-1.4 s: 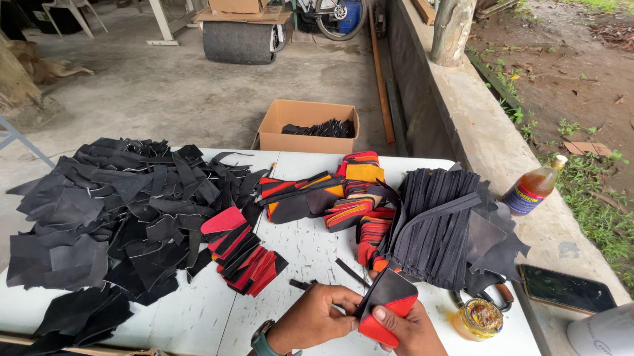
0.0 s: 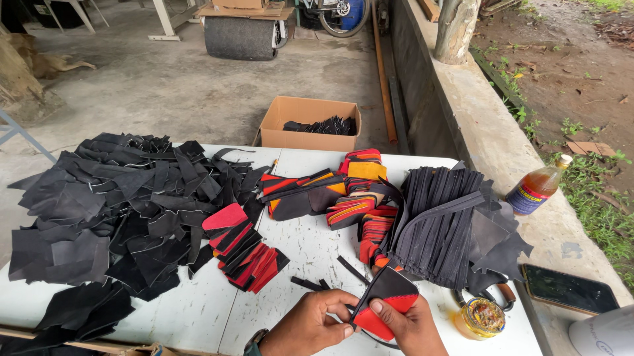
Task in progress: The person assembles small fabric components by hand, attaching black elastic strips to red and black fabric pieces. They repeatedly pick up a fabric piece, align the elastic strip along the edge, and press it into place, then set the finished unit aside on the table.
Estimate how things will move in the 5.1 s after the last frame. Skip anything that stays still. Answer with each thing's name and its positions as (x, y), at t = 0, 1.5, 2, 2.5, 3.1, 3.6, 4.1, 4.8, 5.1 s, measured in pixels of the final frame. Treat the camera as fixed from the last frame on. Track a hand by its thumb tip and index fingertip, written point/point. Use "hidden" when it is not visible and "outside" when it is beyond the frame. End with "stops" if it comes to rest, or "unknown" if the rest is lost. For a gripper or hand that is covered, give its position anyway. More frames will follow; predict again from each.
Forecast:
red and black diagonal fabric piece: (386, 304) (370, 317) (360, 329) (359, 323) (343, 302) (318, 293) (251, 239) (311, 247) (376, 251)
red and black diagonal fabric piece: hidden hidden hidden hidden hidden (261, 272) (265, 273) (317, 301) (370, 330)
black elastic strip: (361, 305) hidden hidden (375, 295) (354, 334) (342, 322) (249, 284) (288, 285) (357, 276)
left hand: (349, 332)/(358, 304) (365, 289)/(361, 289) (363, 303)/(363, 301) (352, 301)/(350, 301) (321, 304)/(320, 308) (293, 301)/(296, 301) (242, 265)/(246, 264) (289, 267)/(294, 274) (357, 267)/(362, 273)
right hand: (375, 304)/(372, 294) (355, 319)/(369, 278) (370, 293)/(374, 294) (363, 291)/(373, 301) (342, 283)/(345, 279) (316, 275)/(319, 271) (277, 281)/(270, 254) (342, 310)/(343, 293) (379, 324)/(378, 308)

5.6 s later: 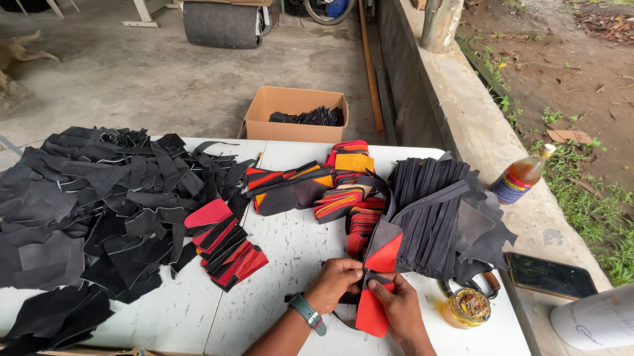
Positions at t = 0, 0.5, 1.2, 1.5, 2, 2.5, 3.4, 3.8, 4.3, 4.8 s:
red and black diagonal fabric piece: (384, 247) (378, 247) (370, 252) (373, 252) (381, 248) (373, 247) (401, 231) (396, 235) (408, 231) (404, 236)
red and black diagonal fabric piece: (374, 307) (375, 306) (369, 314) (373, 315) (370, 310) (371, 307) (378, 293) (379, 289) (384, 284) (375, 285)
black elastic strip: (364, 271) (361, 273) (357, 276) (356, 276) (356, 274) (362, 271) (369, 261) (370, 257) (376, 252) (368, 254)
left hand: (361, 271)/(367, 271) (357, 274)/(364, 274) (359, 277)/(356, 283) (356, 278)/(358, 284) (350, 296)/(356, 289) (359, 281)/(358, 286) (348, 300)/(357, 295) (351, 297)/(357, 296) (349, 314)/(360, 283) (349, 295)/(350, 295)
right hand: (374, 283)/(373, 278) (371, 281)/(370, 277) (365, 284)/(364, 282) (371, 296)/(377, 260) (368, 291)/(390, 255) (364, 298)/(378, 255) (372, 288)/(396, 246) (369, 300)/(399, 250) (372, 293)/(408, 244) (362, 293)/(400, 250)

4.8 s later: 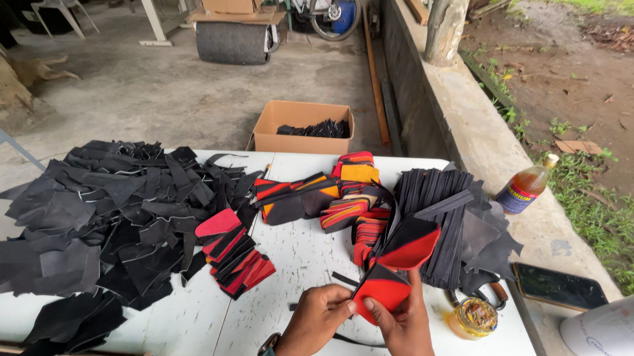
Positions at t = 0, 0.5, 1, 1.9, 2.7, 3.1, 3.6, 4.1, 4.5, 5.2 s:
red and black diagonal fabric piece: (410, 244) (404, 239) (390, 250) (340, 290) (351, 336) (355, 307) (295, 208) (276, 215) stops
red and black diagonal fabric piece: (381, 293) (378, 291) (364, 307) (375, 322) (383, 299) (403, 287) (330, 195) (310, 205) stops
black elastic strip: (374, 262) (371, 259) (365, 269) hidden (357, 299) (375, 282) (309, 191) (292, 195) stops
black elastic strip: (346, 280) (346, 280) (346, 280) (346, 280) (346, 280) (346, 280) (346, 280) (373, 286) (322, 343) (298, 336)
left hand: (356, 303)/(356, 303) (355, 297)/(342, 308) (364, 278)/(363, 282) (381, 295)/(376, 294) (353, 309)/(347, 314) (325, 308)/(323, 310) (280, 203)/(276, 205) (300, 264)/(296, 253) (352, 296)/(357, 307) (328, 302)/(334, 303)
right hand: (369, 301)/(406, 258) (366, 303)/(400, 259) (359, 317)/(386, 264) (385, 291)/(385, 287) (403, 268)/(401, 265) (435, 265)/(436, 261) (406, 276)/(408, 267) (386, 291)/(386, 284) (345, 332)/(336, 326) (359, 305)/(364, 288)

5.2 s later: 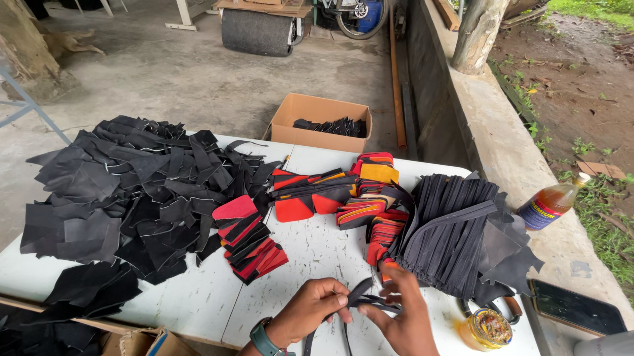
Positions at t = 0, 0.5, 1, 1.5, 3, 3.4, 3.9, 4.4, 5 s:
red fabric piece with long black border: hidden hidden hidden (300, 267) (359, 328) (365, 320) (384, 310) (379, 310) (404, 303)
black elastic strip: (315, 328) (272, 310) (257, 306) (275, 300) (344, 312) (346, 307) (356, 318) (355, 346) (367, 324)
black elastic strip: (347, 336) (328, 326) (348, 272) stops
small bunch of black elastic strips: (369, 300) (346, 300) (417, 315) stops
left hand: (343, 298)/(349, 301) (282, 277)/(284, 277) (265, 278)/(269, 275) (281, 273)/(284, 270) (355, 289)/(355, 293) (357, 286)/(358, 292) (357, 311)/(368, 299) (366, 295)/(360, 300) (366, 325)/(377, 306)
right hand: (373, 305)/(380, 289) (371, 290)/(366, 284) (282, 268)/(278, 258) (330, 274)/(318, 257) (360, 298)/(366, 296) (361, 318)/(360, 285) (383, 304)/(380, 274) (373, 317)/(372, 284) (396, 310)/(389, 293)

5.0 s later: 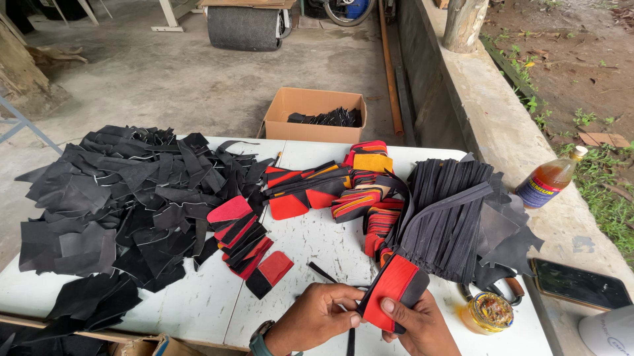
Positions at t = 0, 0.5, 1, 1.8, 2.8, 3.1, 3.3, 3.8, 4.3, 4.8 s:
red fabric piece with long black border: (395, 293) (394, 291) (375, 296) (362, 302) (335, 308) (347, 295) (329, 293) (281, 252) (277, 234) (267, 244)
black elastic strip: (357, 316) (355, 317) (350, 322) (337, 335) (329, 340) (322, 333) (306, 314) (257, 271) (265, 270) (249, 273)
black elastic strip: (322, 272) (322, 272) (322, 272) (322, 272) (322, 272) (322, 272) (322, 272) (182, 310) (261, 292) (261, 292)
left hand: (358, 318)/(368, 298) (359, 322)/(368, 299) (353, 305)/(354, 305) (356, 284)/(356, 290) (330, 292)/(325, 294) (323, 298)/(320, 299) (304, 296)/(301, 296) (256, 274)/(263, 272) (259, 256)/(265, 258) (248, 263)/(255, 267)
right hand: (387, 300)/(381, 284) (386, 296)/(382, 287) (367, 301)/(375, 272) (349, 311)/(362, 269) (339, 293)/(338, 291) (352, 278)/(353, 276) (339, 274)/(339, 272) (276, 276)/(270, 264) (267, 321)/(262, 297) (280, 287)/(284, 254)

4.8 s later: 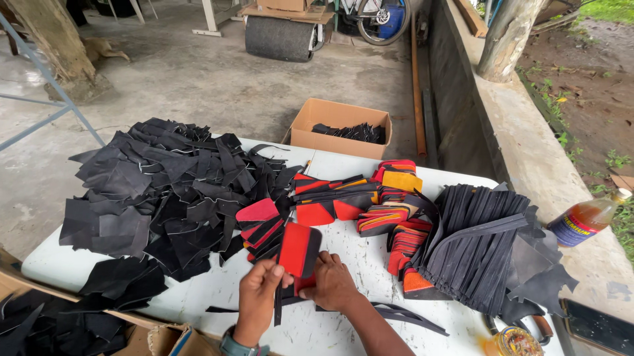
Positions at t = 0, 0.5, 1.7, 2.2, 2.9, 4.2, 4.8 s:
red fabric piece with long black border: (299, 250) (307, 256) (416, 267) (409, 270) (423, 281) (442, 286) (462, 277)
red fabric piece with black end: (305, 285) (376, 278) (411, 323) (410, 327) (424, 326) (412, 338) (445, 339)
black elastic strip: (279, 276) (288, 282) (397, 288) (395, 290) (402, 296) (409, 297) (423, 300)
left hand: (280, 267)/(285, 271) (290, 276)/(293, 282) (398, 290)/(401, 296) (403, 291)/(393, 296) (396, 307)/(404, 297) (415, 307)/(404, 312) (412, 312)/(423, 306)
right hand: (305, 294)/(311, 262) (385, 311)/(380, 277) (411, 303)/(415, 303) (409, 303)/(412, 302) (416, 311)/(432, 273) (431, 310)/(418, 289) (436, 317)/(432, 298)

